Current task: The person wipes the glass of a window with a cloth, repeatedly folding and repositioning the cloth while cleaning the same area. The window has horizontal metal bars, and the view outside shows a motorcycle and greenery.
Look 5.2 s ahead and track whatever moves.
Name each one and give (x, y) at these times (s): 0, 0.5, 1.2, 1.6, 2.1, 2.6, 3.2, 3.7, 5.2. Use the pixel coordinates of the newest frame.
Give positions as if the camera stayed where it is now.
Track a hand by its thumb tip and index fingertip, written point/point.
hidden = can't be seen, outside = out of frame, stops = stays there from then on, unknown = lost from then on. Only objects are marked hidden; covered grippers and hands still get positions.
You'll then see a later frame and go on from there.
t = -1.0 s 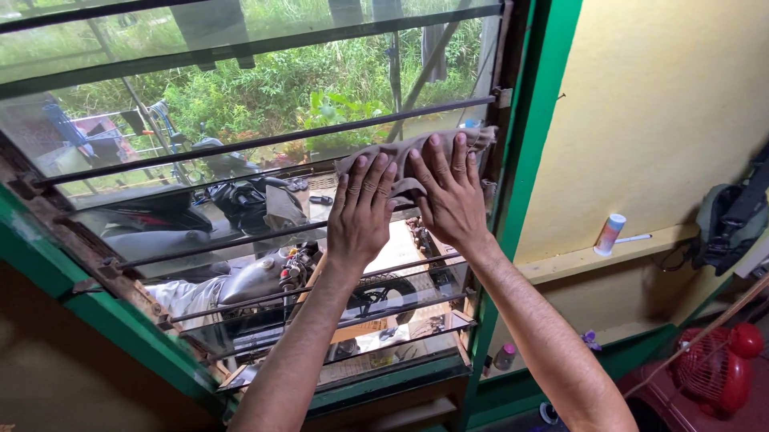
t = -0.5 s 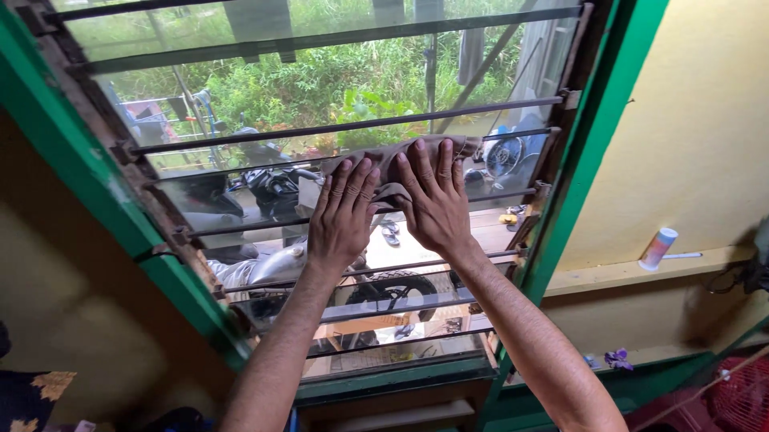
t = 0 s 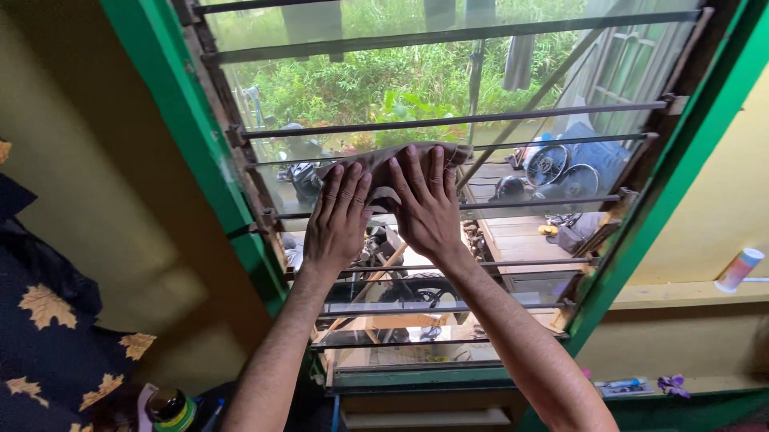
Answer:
gray-brown cloth: (387, 169) (317, 175) (411, 164) (496, 158) (575, 153) (585, 154) (543, 154) (421, 167) (516, 157)
left hand: (369, 209)/(368, 172) (307, 220)/(295, 188) (401, 203)/(400, 165) (487, 198)/(486, 159) (563, 192)/(566, 152) (566, 191)/(579, 154) (525, 188)/(535, 151) (405, 204)/(410, 170) (507, 195)/(509, 157)
right hand: (386, 198)/(388, 160) (304, 204)/(302, 168) (415, 194)/(416, 157) (501, 191)/(502, 152) (582, 187)/(586, 143) (585, 182)/(600, 140) (534, 181)/(555, 142) (417, 192)/(430, 155) (516, 183)/(527, 147)

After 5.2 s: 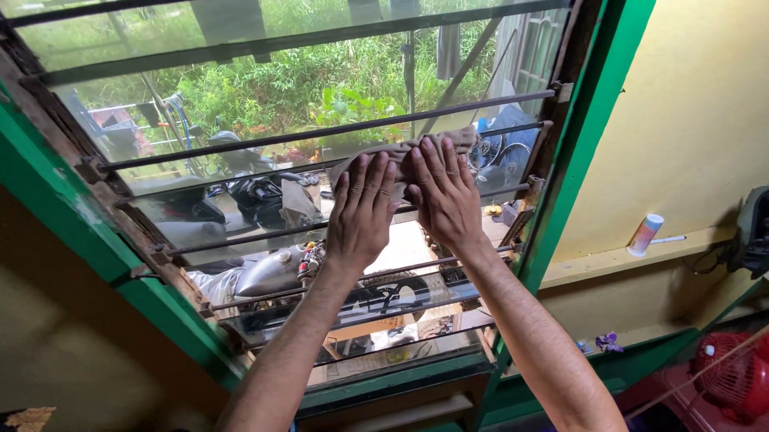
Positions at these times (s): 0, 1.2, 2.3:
gray-brown cloth: (402, 161) (406, 159) (220, 197)
left hand: (399, 200)/(394, 162) (401, 200)/(399, 162) (225, 240)/(207, 204)
right hand: (408, 186)/(411, 149) (409, 184)/(415, 146) (239, 220)/(218, 191)

